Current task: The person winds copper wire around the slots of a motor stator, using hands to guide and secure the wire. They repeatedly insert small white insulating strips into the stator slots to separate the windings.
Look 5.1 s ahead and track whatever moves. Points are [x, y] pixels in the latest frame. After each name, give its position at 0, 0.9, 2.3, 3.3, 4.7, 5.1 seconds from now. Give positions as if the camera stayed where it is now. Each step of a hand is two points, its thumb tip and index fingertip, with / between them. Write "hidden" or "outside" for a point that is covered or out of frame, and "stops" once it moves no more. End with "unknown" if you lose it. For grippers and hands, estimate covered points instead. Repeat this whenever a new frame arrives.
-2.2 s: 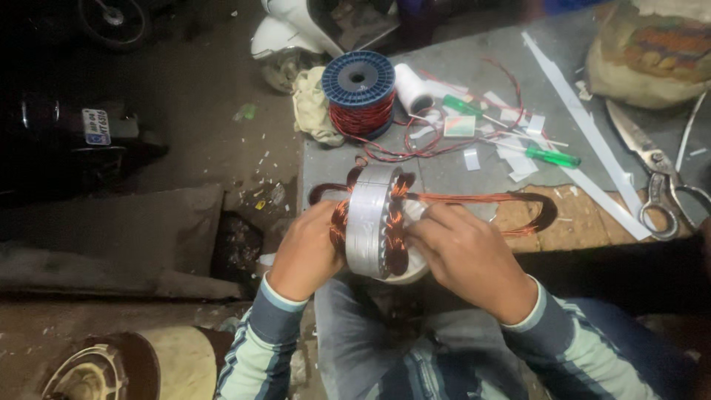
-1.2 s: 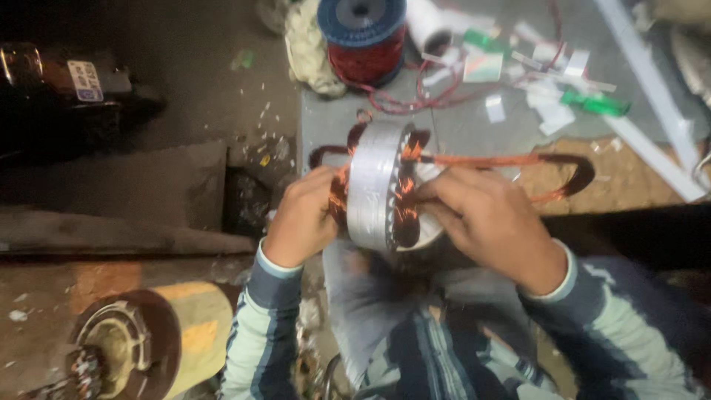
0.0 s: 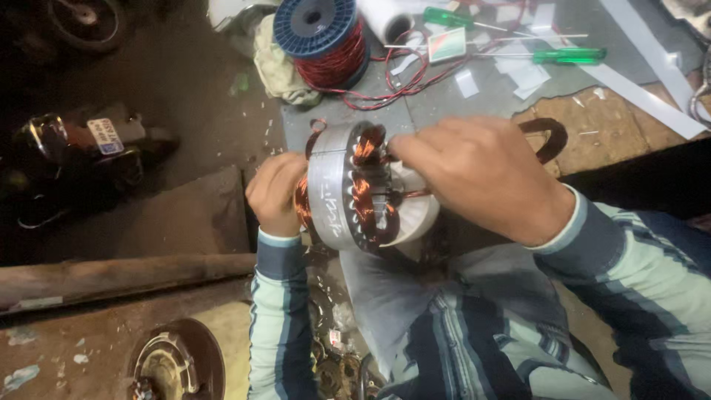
metal motor stator with copper windings: [349, 186] [342, 185] [356, 184] [353, 184] [538, 109] [545, 107]
long loop of copper wire: [533, 141] [443, 168] [554, 139] [486, 154] hidden hidden
left hand: [312, 160]/[304, 150] [324, 171]/[311, 173] [338, 164]/[330, 151] [335, 169]/[334, 159] [401, 180]/[376, 196] [380, 178]/[366, 194]
right hand: [409, 151]/[406, 142] [446, 144]/[444, 137] [413, 153]/[413, 144] [578, 142]/[541, 87] [515, 88]/[493, 44] [528, 78]/[506, 35]

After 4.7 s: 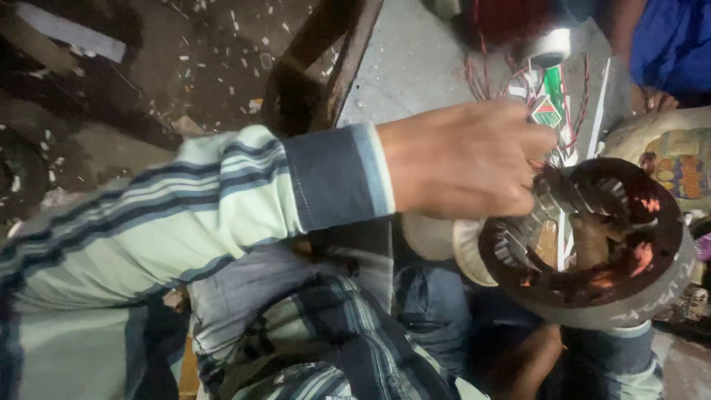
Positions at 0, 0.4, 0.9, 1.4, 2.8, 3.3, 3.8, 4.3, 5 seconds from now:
metal motor stator with copper windings: [589, 242] [590, 244] [606, 242] [621, 249] [594, 201] [594, 213] [605, 211] [589, 223] [588, 226]
long loop of copper wire: hidden hidden [608, 224] [608, 233] [622, 285] hidden hidden hidden hidden
left hand: [505, 208]/[463, 194] [503, 193]/[462, 185] [530, 204]/[490, 190] [549, 188]/[521, 177] [507, 163]/[603, 138] [591, 300]/[644, 171] [566, 180]/[555, 161] [545, 168]/[546, 150] [536, 171]/[540, 165]
right hand: [590, 216]/[617, 182] [603, 220]/[630, 189] [612, 216]/[639, 185] [608, 252]/[633, 229] [604, 284]/[628, 270] [584, 205]/[606, 174] [653, 179]/[645, 133] [532, 235]/[579, 177] [530, 234]/[571, 186]

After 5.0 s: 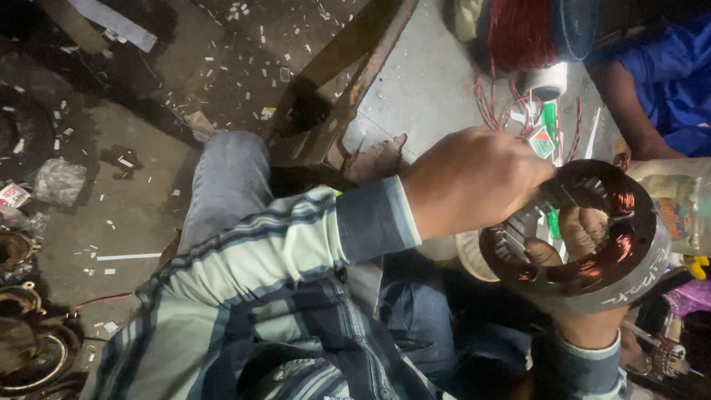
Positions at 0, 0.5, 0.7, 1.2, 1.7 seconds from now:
left hand: [537, 183]/[539, 179] [529, 188]/[508, 190] [538, 179]/[541, 171] [517, 198]/[527, 211] [517, 198]/[500, 194]
right hand: [524, 242]/[563, 200] [525, 240]/[560, 191] [530, 238]/[566, 198] [527, 244]/[564, 195] [521, 248]/[555, 188]

